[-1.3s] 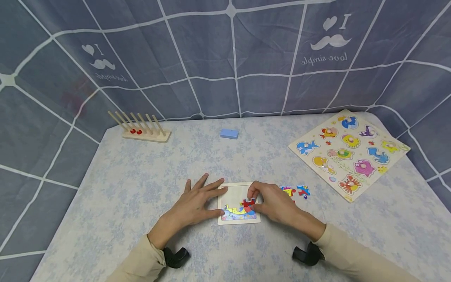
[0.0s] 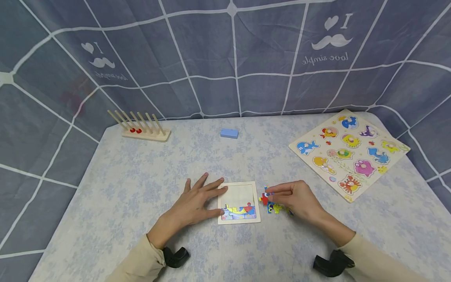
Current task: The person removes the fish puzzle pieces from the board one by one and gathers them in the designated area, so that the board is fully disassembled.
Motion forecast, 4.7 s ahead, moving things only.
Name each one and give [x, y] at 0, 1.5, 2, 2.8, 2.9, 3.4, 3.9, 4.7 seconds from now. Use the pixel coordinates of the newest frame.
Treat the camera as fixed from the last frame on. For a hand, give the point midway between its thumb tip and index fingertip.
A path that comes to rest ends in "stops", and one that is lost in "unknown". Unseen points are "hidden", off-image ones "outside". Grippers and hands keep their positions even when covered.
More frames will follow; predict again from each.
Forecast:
red jigsaw piece with blue edge: [266, 198] [306, 206] stops
blue corner jigsaw piece with pink spot: [227, 215] [227, 215] [227, 215] [227, 215] [227, 215] [228, 214] [226, 216] [250, 202]
right hand: [266, 196] [307, 205] [306, 202] [236, 210] [231, 213] [230, 216] [227, 218] [249, 202]

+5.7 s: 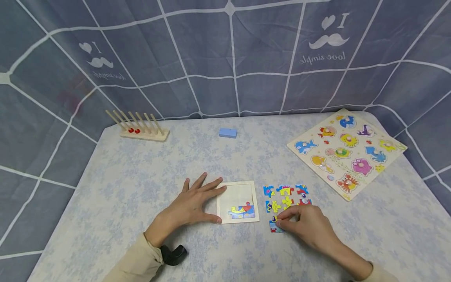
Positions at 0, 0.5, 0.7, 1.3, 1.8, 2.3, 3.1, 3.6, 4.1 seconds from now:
yellow and blue jigsaw piece: [237, 212] [237, 212] [237, 212] [237, 212] [238, 211] [236, 216] [276, 204] [293, 218] [292, 223]
right hand: [275, 223] [275, 222] [273, 217] [239, 213] [240, 215] [236, 216] [277, 203] [294, 217] [294, 222]

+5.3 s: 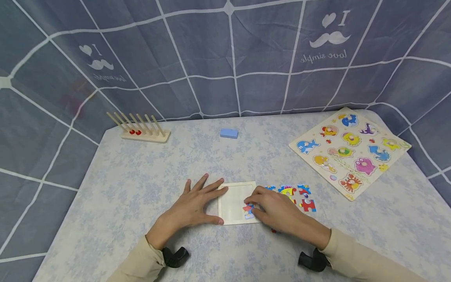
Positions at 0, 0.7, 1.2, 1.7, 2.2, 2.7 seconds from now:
red and blue corner jigsaw piece: [249, 211] [250, 212] [251, 211] [288, 204] [314, 213] [315, 221]
right hand: [247, 207] [248, 210] [248, 208] [284, 198] [311, 207] [312, 218]

